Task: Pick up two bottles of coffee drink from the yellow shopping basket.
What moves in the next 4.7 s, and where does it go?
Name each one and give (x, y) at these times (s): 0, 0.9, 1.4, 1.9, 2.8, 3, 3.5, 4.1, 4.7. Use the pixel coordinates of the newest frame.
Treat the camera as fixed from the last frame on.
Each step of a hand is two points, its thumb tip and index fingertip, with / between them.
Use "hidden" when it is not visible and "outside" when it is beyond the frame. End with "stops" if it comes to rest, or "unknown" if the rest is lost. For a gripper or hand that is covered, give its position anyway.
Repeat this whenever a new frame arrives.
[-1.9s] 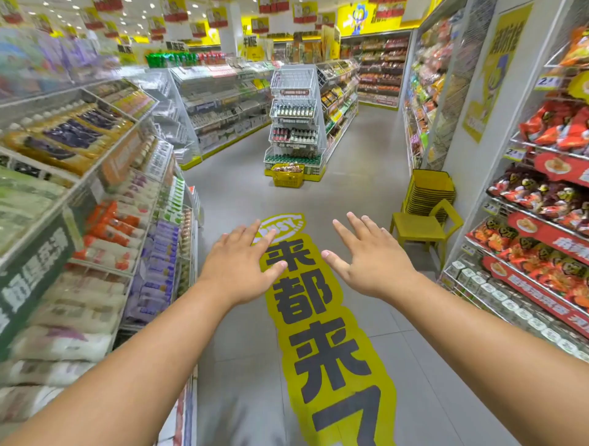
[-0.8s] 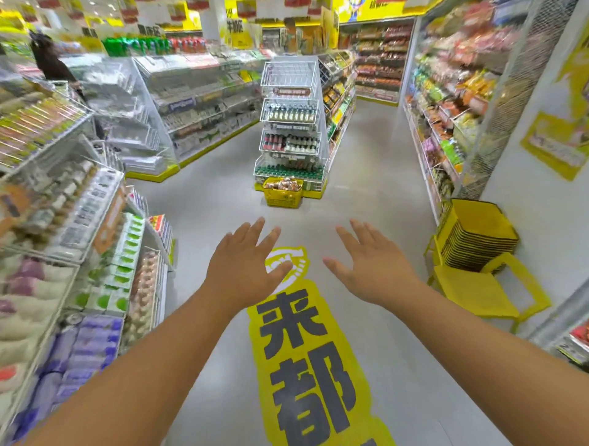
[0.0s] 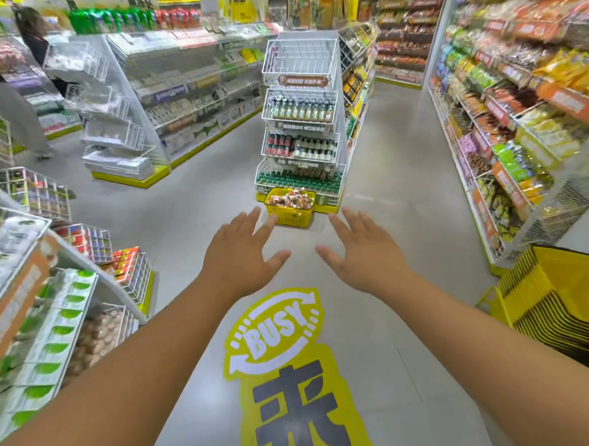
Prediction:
brown Nescafe coffee bottle: hidden hidden hidden hidden (292, 184) (292, 184) (293, 195) (295, 187) (296, 139)
brown Nescafe coffee bottle: hidden hidden hidden hidden (280, 189) (280, 189) (279, 198) (280, 187) (285, 138)
left hand: (285, 243)/(272, 207) (271, 129)/(267, 120) (280, 109)/(278, 103) (277, 115)/(276, 108) (283, 183)/(281, 180) (282, 193)/(280, 189) (278, 203)/(277, 199) (281, 192)/(279, 190) (288, 141)/(285, 140)
right hand: (317, 239)/(331, 205) (286, 130)/(295, 119) (289, 108)/(297, 102) (283, 114)/(289, 109) (290, 178)/(296, 176) (292, 187)/(299, 188) (296, 194)/(298, 200) (294, 188)/(299, 190) (295, 142)/(299, 141)

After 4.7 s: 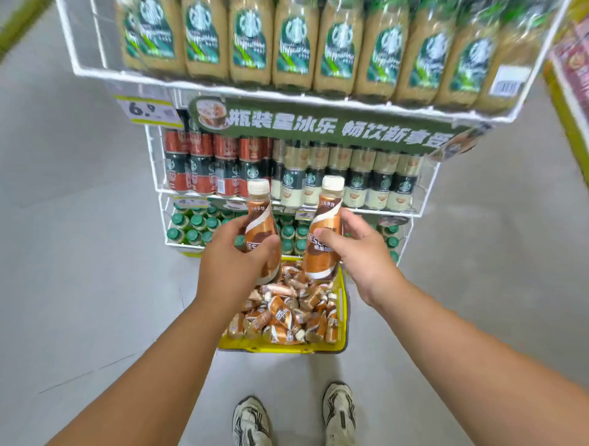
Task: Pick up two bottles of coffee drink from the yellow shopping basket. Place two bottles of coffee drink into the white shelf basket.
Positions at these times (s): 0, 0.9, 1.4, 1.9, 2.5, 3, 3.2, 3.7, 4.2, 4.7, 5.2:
brown Nescafe coffee bottle: (324, 232) hidden hidden hidden outside outside outside outside stops
brown Nescafe coffee bottle: (261, 234) hidden hidden hidden hidden hidden hidden hidden hidden outside outside

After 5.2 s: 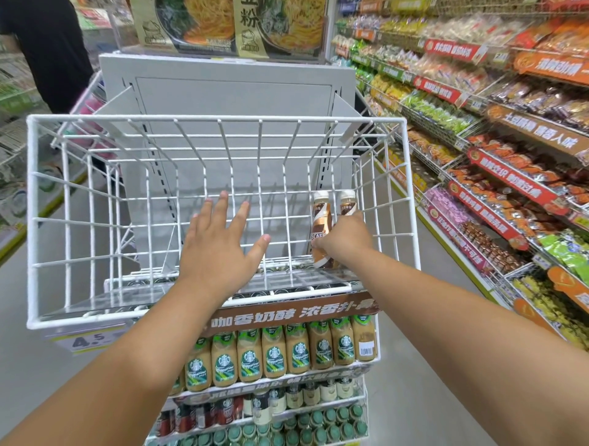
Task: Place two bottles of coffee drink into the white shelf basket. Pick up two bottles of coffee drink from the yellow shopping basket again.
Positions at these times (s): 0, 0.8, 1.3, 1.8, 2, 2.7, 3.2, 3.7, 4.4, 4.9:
brown Nescafe coffee bottle: hidden hidden hidden hidden hidden outside outside outside outside (322, 440)
left hand: (265, 233)/(244, 198) (262, 256)/(241, 208) (269, 374)/(239, 307) outside outside outside outside outside outside outside/(196, 413)
right hand: (311, 244)/(337, 236) (308, 243)/(328, 200) (324, 372)/(338, 302) outside outside outside outside outside outside outside/(313, 411)

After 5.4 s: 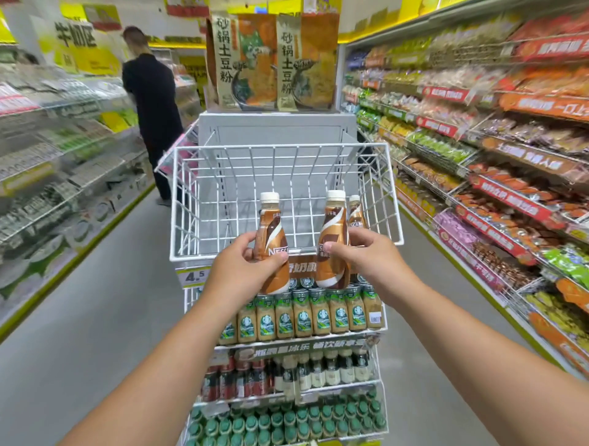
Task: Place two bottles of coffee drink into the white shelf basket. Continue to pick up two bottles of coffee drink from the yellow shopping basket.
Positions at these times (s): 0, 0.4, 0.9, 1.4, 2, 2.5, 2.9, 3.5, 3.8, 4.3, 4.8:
brown Nescafe coffee bottle: (332, 242) (339, 206) (327, 206) (320, 216) (318, 224) (318, 223) (322, 225) stops
brown Nescafe coffee bottle: (271, 245) (292, 211) (296, 209) (301, 223) (300, 226) (302, 225) stops
left hand: (287, 252)/(267, 232) (306, 214)/(285, 201) (309, 211)/(292, 204) (311, 225)/(297, 219) (310, 232)/(297, 226) (304, 226)/(289, 215) (295, 233)/(283, 212) (309, 294)/(283, 259) (312, 344)/(285, 306) outside/(267, 415) outside
right hand: (325, 247)/(328, 238) (334, 208)/(335, 202) (321, 210)/(327, 206) (310, 215)/(322, 216) (310, 227)/(332, 229) (318, 224)/(329, 212) (318, 233)/(329, 212) (341, 296)/(348, 259) (343, 341)/(346, 301) (321, 442)/(324, 405) outside

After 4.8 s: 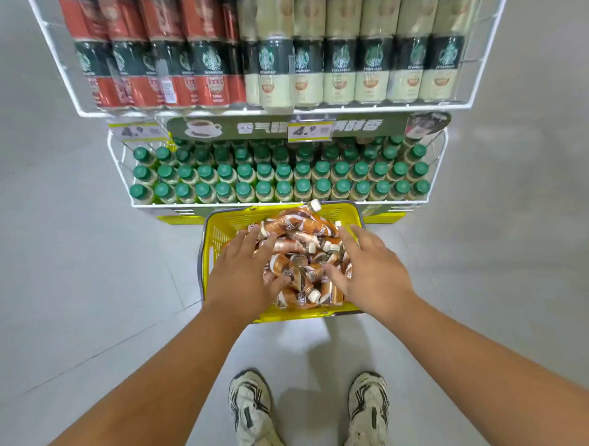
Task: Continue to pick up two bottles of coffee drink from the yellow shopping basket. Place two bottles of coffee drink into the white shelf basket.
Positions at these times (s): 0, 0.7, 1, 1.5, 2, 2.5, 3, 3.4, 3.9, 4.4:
brown Nescafe coffee bottle: (332, 280) (329, 268) (325, 267) (343, 244) hidden hidden hidden hidden hidden hidden
brown Nescafe coffee bottle: (294, 276) (301, 282) (300, 280) (286, 251) hidden hidden hidden hidden hidden hidden
left hand: (288, 274)/(272, 231) (289, 283)/(306, 257) (287, 287)/(299, 261) (297, 262)/(286, 244) unknown
right hand: (325, 262)/(342, 223) (316, 279)/(333, 273) (318, 278)/(327, 274) (330, 257)/(338, 233) unknown

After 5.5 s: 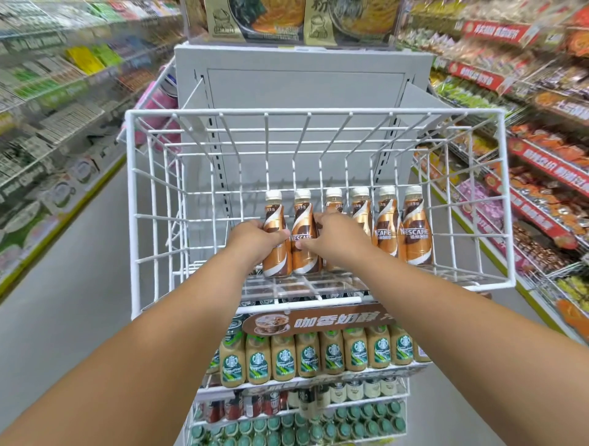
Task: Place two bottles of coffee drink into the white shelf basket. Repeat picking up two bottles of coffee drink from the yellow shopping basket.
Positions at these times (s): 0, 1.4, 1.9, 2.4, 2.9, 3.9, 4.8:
left hand: (291, 228)/(268, 227) outside/(335, 384) outside outside outside outside outside
right hand: (295, 243)/(314, 225) outside/(441, 365) outside/(386, 440) outside outside outside outside

